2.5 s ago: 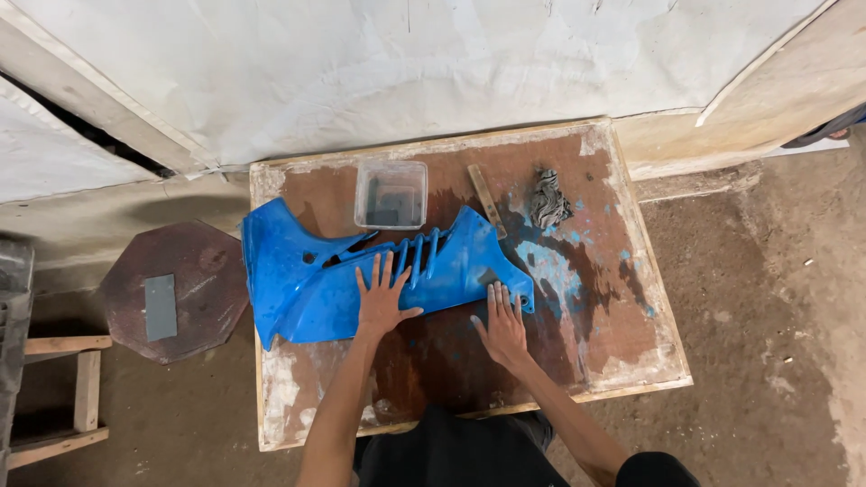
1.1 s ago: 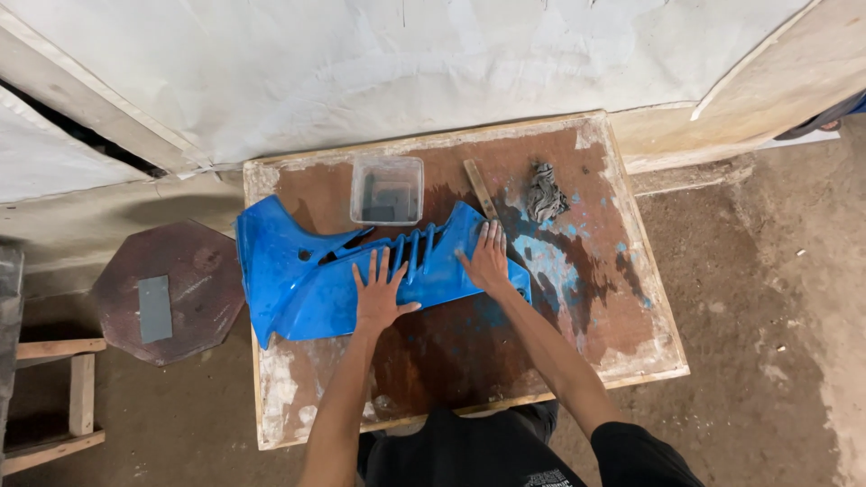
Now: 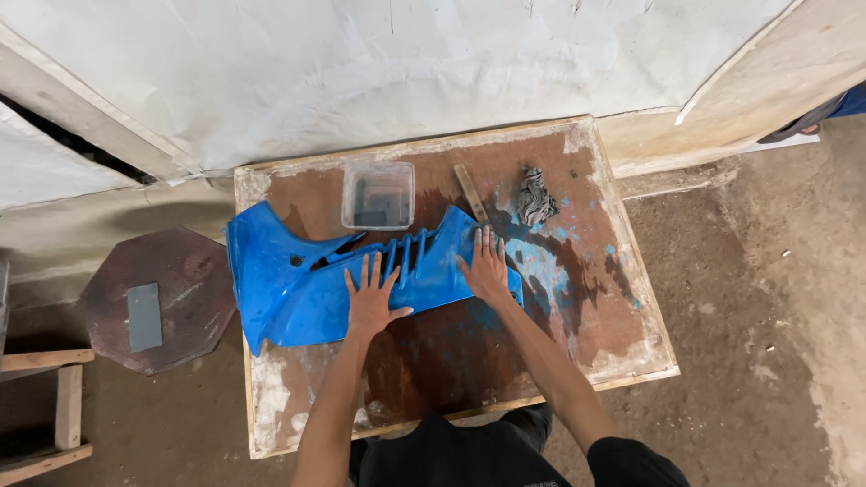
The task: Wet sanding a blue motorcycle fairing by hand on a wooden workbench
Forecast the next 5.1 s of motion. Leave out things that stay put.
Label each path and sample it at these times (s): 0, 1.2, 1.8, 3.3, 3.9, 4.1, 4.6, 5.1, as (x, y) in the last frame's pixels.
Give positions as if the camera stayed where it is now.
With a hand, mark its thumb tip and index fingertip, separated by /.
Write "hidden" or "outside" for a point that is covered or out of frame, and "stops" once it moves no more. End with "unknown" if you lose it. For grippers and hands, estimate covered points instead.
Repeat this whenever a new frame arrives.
small piece of wet sandpaper: hidden (470, 285) (477, 264) (466, 267) (463, 277) (462, 280) (459, 288) (464, 283)
right hand: (455, 256)/(478, 229) (443, 313)/(457, 279) (446, 285)/(468, 256) (438, 295)/(459, 263) (439, 251)/(458, 221) (439, 250)/(460, 220) (431, 315)/(449, 283) (437, 251)/(455, 221)

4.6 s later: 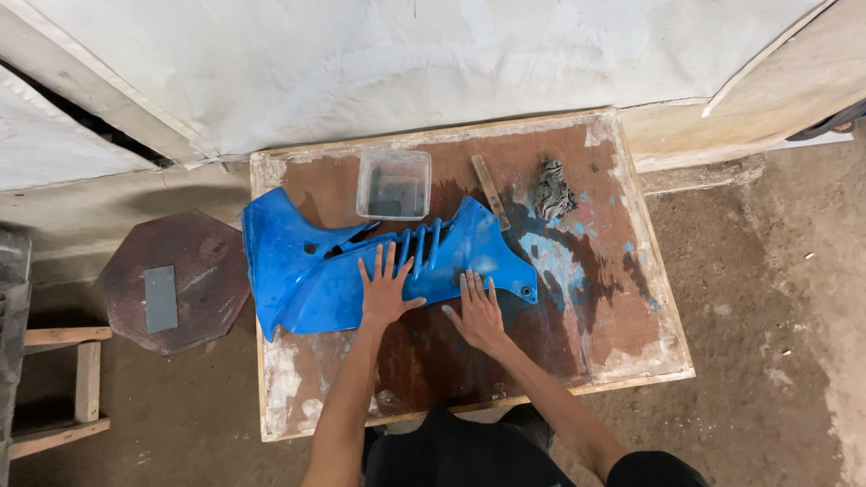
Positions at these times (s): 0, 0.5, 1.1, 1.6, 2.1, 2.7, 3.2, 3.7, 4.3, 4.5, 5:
small piece of wet sandpaper: (472, 281) (477, 276) (483, 270) (485, 270) (486, 271) (484, 269) (482, 267) hidden hidden hidden (470, 269)
right hand: (442, 308)/(462, 276) (451, 243)/(470, 213) (451, 293)/(472, 262) (456, 236)/(479, 207) (453, 293)/(478, 262) (460, 248)/(481, 219) (447, 290)/(473, 260) (455, 245)/(481, 215) (437, 296)/(466, 263) (440, 252)/(466, 225) (433, 299)/(458, 264)

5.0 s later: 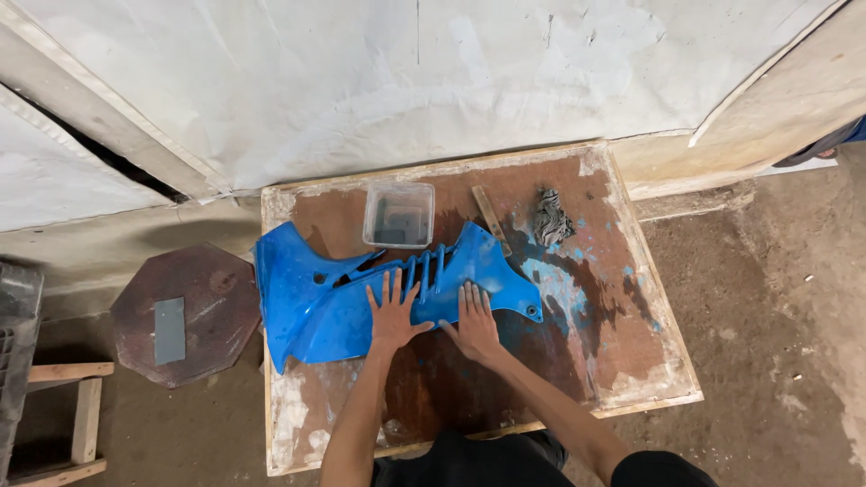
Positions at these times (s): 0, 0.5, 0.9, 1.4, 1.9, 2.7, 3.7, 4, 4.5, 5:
small piece of wet sandpaper: (472, 292) (468, 287) (464, 283) (473, 255) (479, 284) hidden hidden (487, 292) stops
right hand: (437, 322)/(461, 287) (436, 274)/(457, 245) (435, 310)/(454, 277) (451, 274)/(458, 249) (455, 309)/(467, 279) (460, 256)/(476, 231) (459, 263)/(479, 235) (460, 320)/(477, 288) (462, 269)/(478, 240) (459, 310)/(475, 278)

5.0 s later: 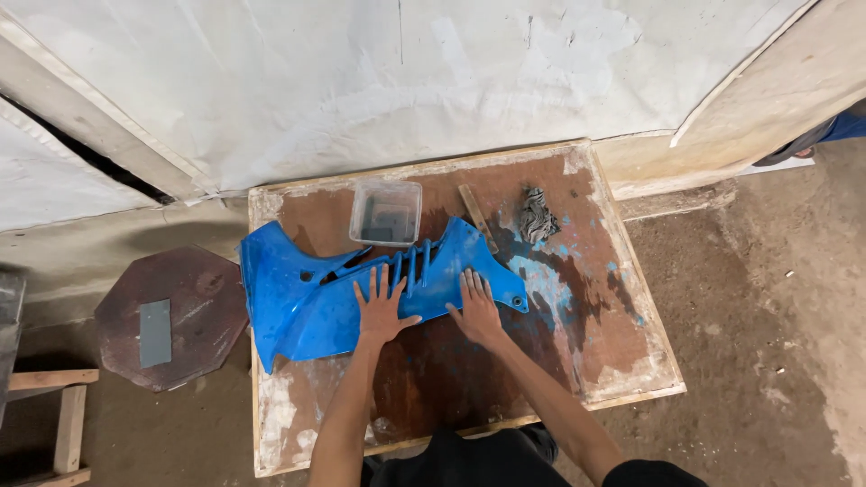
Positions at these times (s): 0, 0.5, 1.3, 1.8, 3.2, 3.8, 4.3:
blue motorcycle fairing: (374, 289) (373, 289) (378, 305) stops
small piece of wet sandpaper: (472, 280) (467, 284) (459, 291) hidden hidden hidden (465, 319)
left hand: (420, 316)/(405, 277) (419, 315)/(404, 277) (427, 330)/(408, 290) (420, 335)/(404, 292) (420, 337)/(407, 300) stops
right hand: (445, 304)/(460, 273) (451, 284)/(465, 255) (434, 315)/(448, 284) (429, 347)/(435, 311) (435, 312)/(452, 282) (434, 292)/(448, 263) (436, 346)/(453, 313)

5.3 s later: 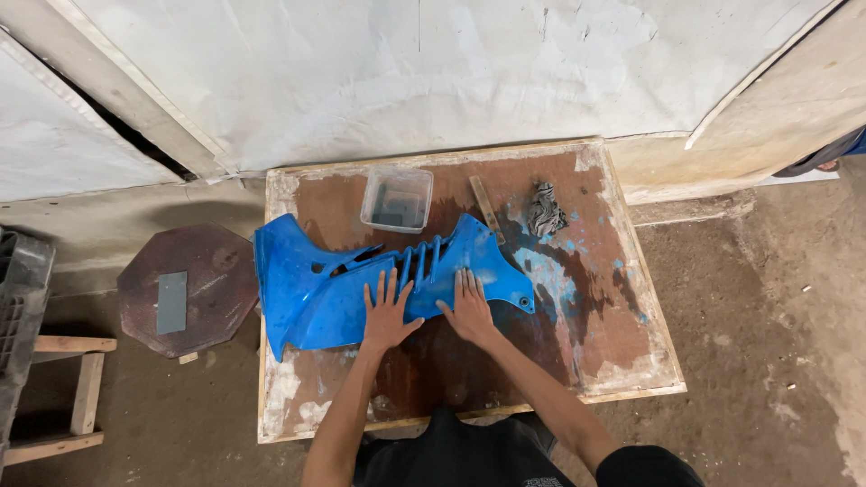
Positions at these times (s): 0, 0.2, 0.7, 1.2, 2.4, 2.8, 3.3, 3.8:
small piece of wet sandpaper: (465, 279) (464, 283) (459, 296) hidden (456, 292) (458, 286) (461, 279) (450, 284)
right hand: (435, 302)/(457, 271) (435, 269)/(454, 242) (429, 325)/(447, 291) (432, 289)/(449, 261) (431, 317)/(447, 286) (438, 274)/(451, 248) (437, 300)/(449, 271) (432, 308)/(439, 278)

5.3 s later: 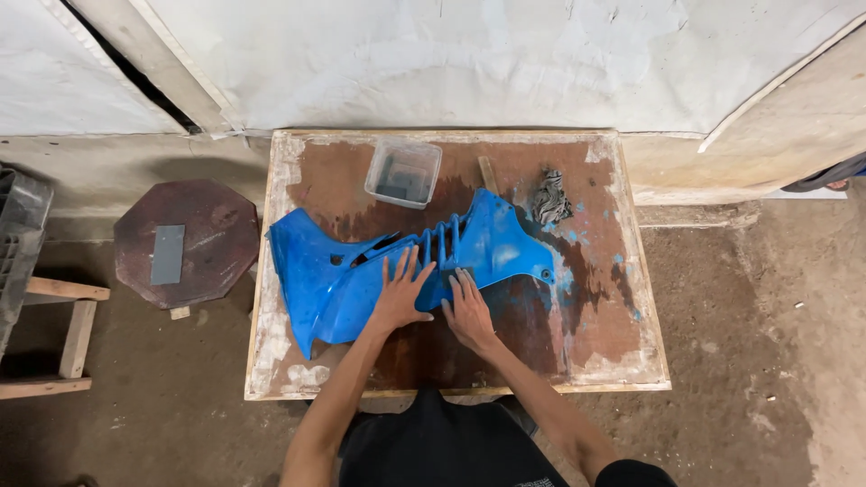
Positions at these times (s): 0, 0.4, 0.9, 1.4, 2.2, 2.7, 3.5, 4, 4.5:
small piece of wet sandpaper: (461, 277) (458, 282) (461, 282) (490, 255) (479, 268) (486, 251) (490, 256) (445, 289) (452, 277)
left hand: (427, 317)/(434, 262) (427, 310)/(408, 262) (425, 315)/(408, 262) (425, 314)/(408, 262) (423, 315)/(407, 262) (423, 316)/(408, 263) (426, 315)/(408, 263) (417, 293)/(409, 263) (414, 315)/(408, 261)
right hand: (443, 299)/(449, 277) (432, 309)/(443, 280) (439, 307)/(446, 279) (468, 274)/(478, 249) (455, 286)/(468, 260) (463, 267)/(475, 242) (468, 270)/(479, 246) (427, 313)/(432, 283) (434, 299)/(441, 272)

